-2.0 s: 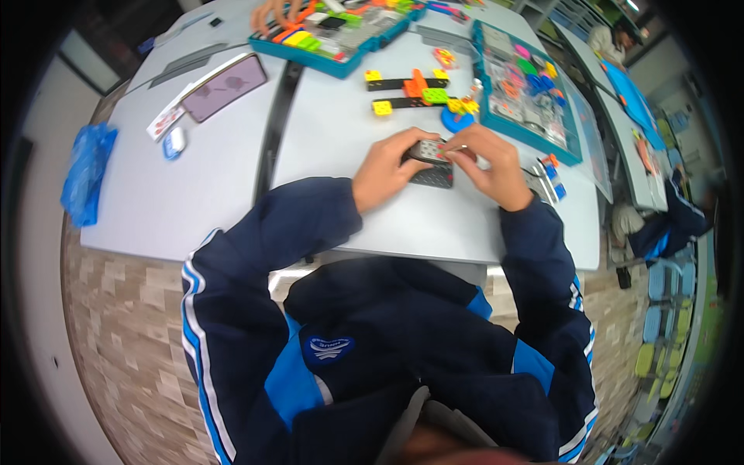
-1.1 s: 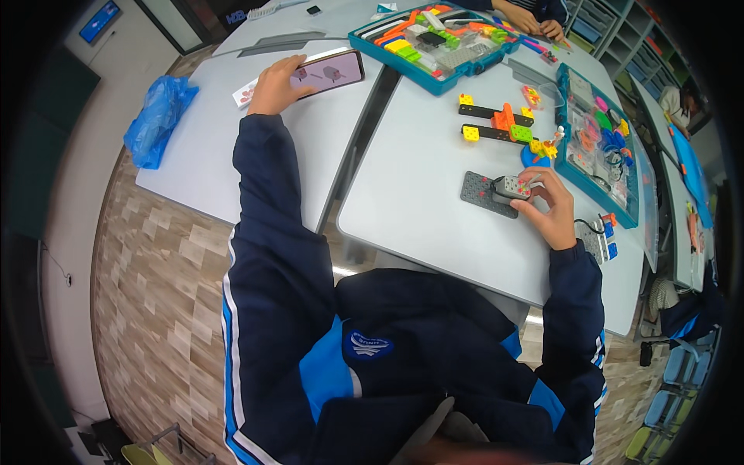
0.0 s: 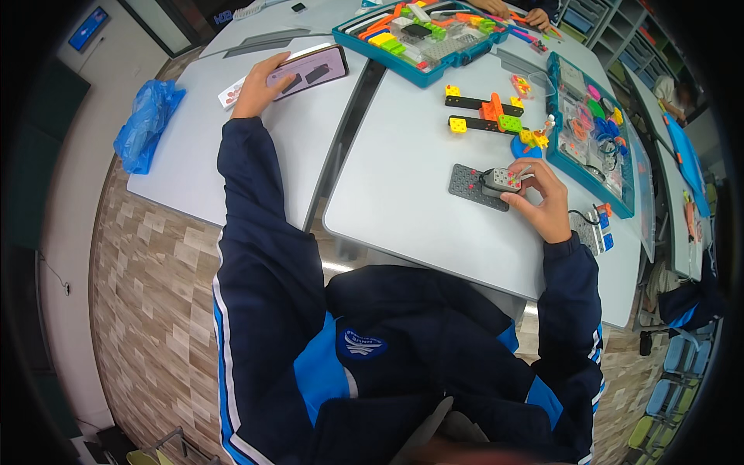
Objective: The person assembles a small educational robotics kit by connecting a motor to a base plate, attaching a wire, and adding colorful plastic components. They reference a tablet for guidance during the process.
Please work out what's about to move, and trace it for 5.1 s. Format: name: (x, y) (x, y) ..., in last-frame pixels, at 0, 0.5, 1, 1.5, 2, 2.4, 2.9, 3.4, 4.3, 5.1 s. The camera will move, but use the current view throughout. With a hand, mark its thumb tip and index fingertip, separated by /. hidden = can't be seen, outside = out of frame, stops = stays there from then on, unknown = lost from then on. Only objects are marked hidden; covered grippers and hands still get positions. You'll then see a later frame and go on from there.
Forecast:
gray motor with black cable: (501, 181) (501, 182) (502, 182) (541, 160) (566, 166) (554, 171) (547, 172) (544, 172) (542, 173) (537, 171)
dark gray perforated base plate: (478, 187) (478, 187) (478, 187) (478, 187) (478, 188) (476, 181) (476, 176) (477, 177) (474, 154) (479, 147)
thin metal axle: (524, 177) (524, 177) (525, 177) (562, 142) (568, 130) (549, 128) (541, 134) (535, 134) (535, 139) (518, 149)
left hand: (290, 74)/(287, 53) (290, 84)/(290, 52) (288, 74)/(288, 53) (288, 55)/(285, 38) (464, 201)/(478, 167) (464, 196)/(471, 162) (466, 193)/(481, 159) (466, 195)/(479, 159) (468, 168)/(464, 145) (457, 160)/(476, 133)
right hand: (505, 195)/(516, 175) (505, 195)/(516, 175) (505, 195)/(517, 175) (544, 172)/(542, 154) (583, 153)/(560, 141) (563, 157)/(553, 144) (555, 157)/(545, 147) (552, 158)/(543, 145) (548, 159)/(540, 150) (532, 169)/(538, 146)

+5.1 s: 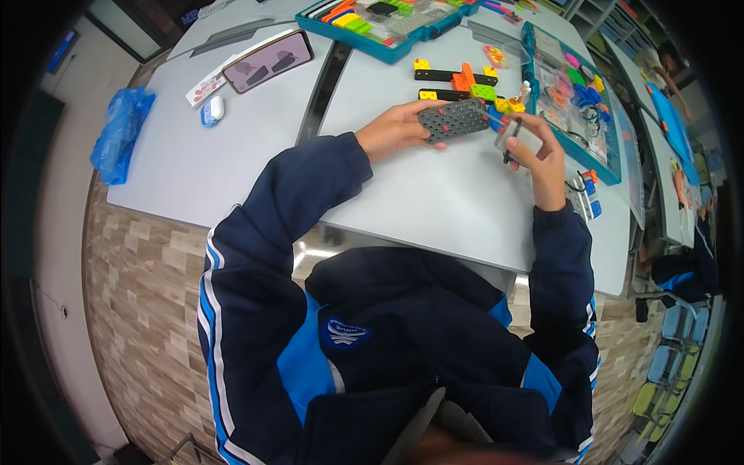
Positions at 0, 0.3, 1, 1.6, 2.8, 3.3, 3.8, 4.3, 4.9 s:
gray motor with black cable: (515, 139) (488, 143) (493, 151) (491, 150) (488, 145) (488, 147) (487, 148) stops
dark gray perforated base plate: (453, 120) (457, 121) (465, 116) (478, 117) stops
thin metal axle: (493, 119) (449, 125) (460, 131) (446, 121) (449, 110) stops
left hand: (430, 133)/(449, 106) (438, 137)/(453, 107) (444, 141)/(458, 101) (455, 155)/(468, 107) (458, 145)/(469, 107) (458, 144)/(470, 109) (457, 144)/(471, 109) (457, 144)/(471, 109) (452, 140)/(464, 106)
right hand: (509, 138)/(515, 114) (471, 152)/(482, 120) (475, 158)/(496, 128) (470, 159)/(493, 126) (482, 159)/(497, 137) (480, 160)/(496, 139) (481, 160)/(496, 139) (480, 160)/(497, 142) (475, 166)/(494, 145)

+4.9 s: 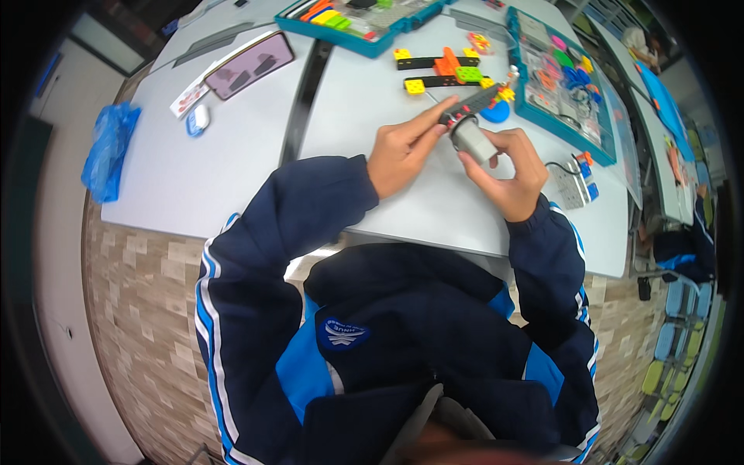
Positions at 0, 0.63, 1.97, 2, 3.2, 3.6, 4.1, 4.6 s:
gray motor with black cable: (472, 138) (488, 143) (494, 206) (492, 206) (486, 193) (484, 186) (481, 143) (461, 144)
dark gray perforated base plate: (471, 105) (464, 102) (390, 128) (392, 131) (433, 166) (430, 164) (419, 143) (427, 152)
thin metal axle: (432, 98) (427, 94) (465, 137) (462, 138) (451, 138) (424, 125) (407, 103) (424, 106)
left hand: (441, 131)/(451, 96) (435, 125)/(443, 92) (385, 76)/(424, 83) (388, 77)/(431, 89) (442, 111)/(472, 122) (441, 115)/(471, 124) (429, 95)/(453, 99) (441, 98)/(471, 99)
right hand: (466, 155)/(484, 133) (482, 155)/(492, 133) (477, 161)/(473, 178) (475, 159)/(471, 176) (470, 141)/(465, 163) (477, 127)/(462, 156) (499, 122)/(466, 127) (455, 163)/(462, 126)

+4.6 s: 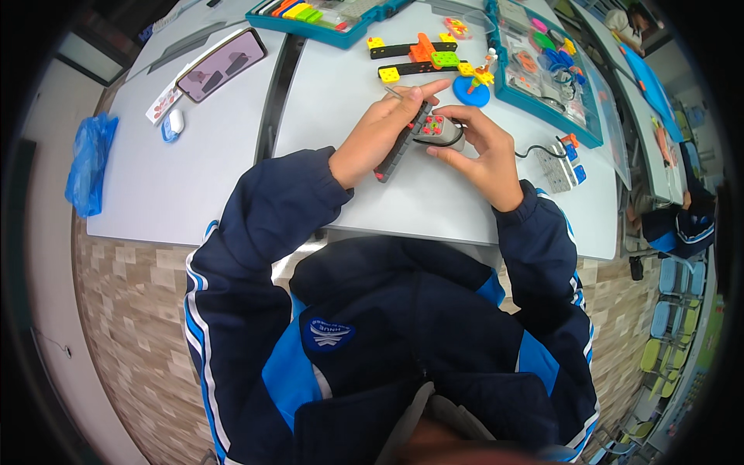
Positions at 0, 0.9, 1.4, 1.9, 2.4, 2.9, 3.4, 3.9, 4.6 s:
thin metal axle: (398, 94) (400, 101) (385, 95) (418, 113) (407, 109) (397, 105) (387, 102) (388, 102) (390, 109)
left hand: (415, 84)/(448, 85) (423, 94)/(458, 89) (397, 79)/(422, 94) (400, 81)/(442, 97) (411, 89)/(446, 93) (413, 96)/(440, 94) (408, 86)/(441, 106) (409, 89)/(441, 105) (411, 96)/(450, 111)

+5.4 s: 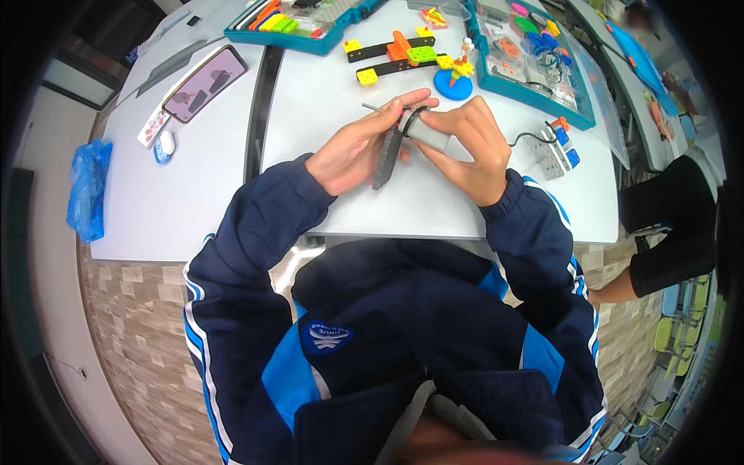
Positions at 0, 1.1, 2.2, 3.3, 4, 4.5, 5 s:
gray motor with black cable: (425, 130) (446, 95) (432, 116) (423, 137) (418, 114) (424, 110) (419, 115)
dark gray perforated base plate: (389, 151) (432, 132) (409, 151) (396, 108) (400, 154) (416, 147) (413, 155)
thin metal axle: (372, 108) (409, 84) hidden (410, 87) (397, 138) (427, 157) (434, 151)
left hand: (392, 92)/(429, 98) (399, 100)/(429, 103) (405, 110)/(430, 102) (391, 109)/(415, 129) (390, 112)/(401, 100) (395, 109)/(401, 94) (391, 111)/(397, 103)
right hand: (426, 144)/(426, 114) (448, 115)/(458, 86) (433, 140)/(444, 127) (446, 108)/(429, 118) (435, 126)/(426, 92) (449, 114)/(435, 90) (437, 119)/(423, 104)

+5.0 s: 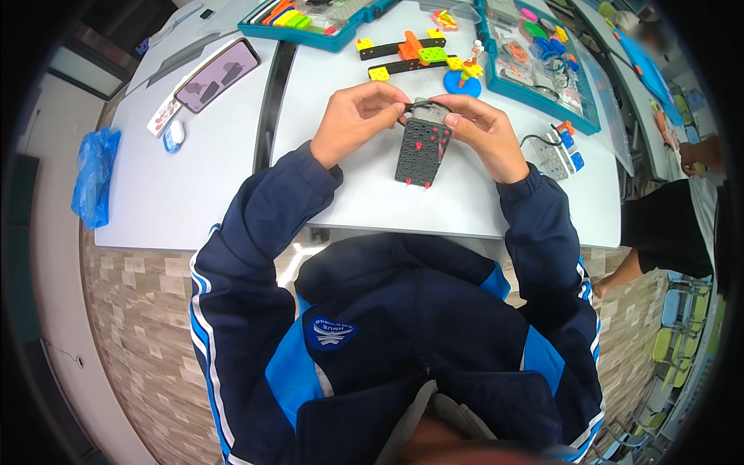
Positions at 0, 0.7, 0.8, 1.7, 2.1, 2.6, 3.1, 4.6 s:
gray motor with black cable: (429, 114) (429, 123) (429, 128) (460, 121) (448, 122) (432, 123) hidden (411, 160)
dark gray perforated base plate: (422, 152) (430, 166) (433, 172) (434, 115) (421, 131) (395, 107) (371, 96) (399, 124)
thin metal axle: (442, 149) (457, 157) (460, 159) (480, 110) (468, 125) (439, 103) hidden hidden
left hand: (401, 109)/(407, 101) (408, 121)/(408, 120) (410, 126)/(406, 128) (404, 133)/(405, 132) (434, 150)/(435, 96) (418, 131)/(432, 91) (354, 59)/(406, 70) (195, 62)/(183, 53)
right hand: (447, 118)/(433, 103) (444, 114)/(433, 115) (443, 118)/(428, 122) (475, 99)/(452, 98) (459, 105)/(434, 118) (448, 116)/(446, 120) (455, 114)/(441, 125) (422, 161)/(415, 138)

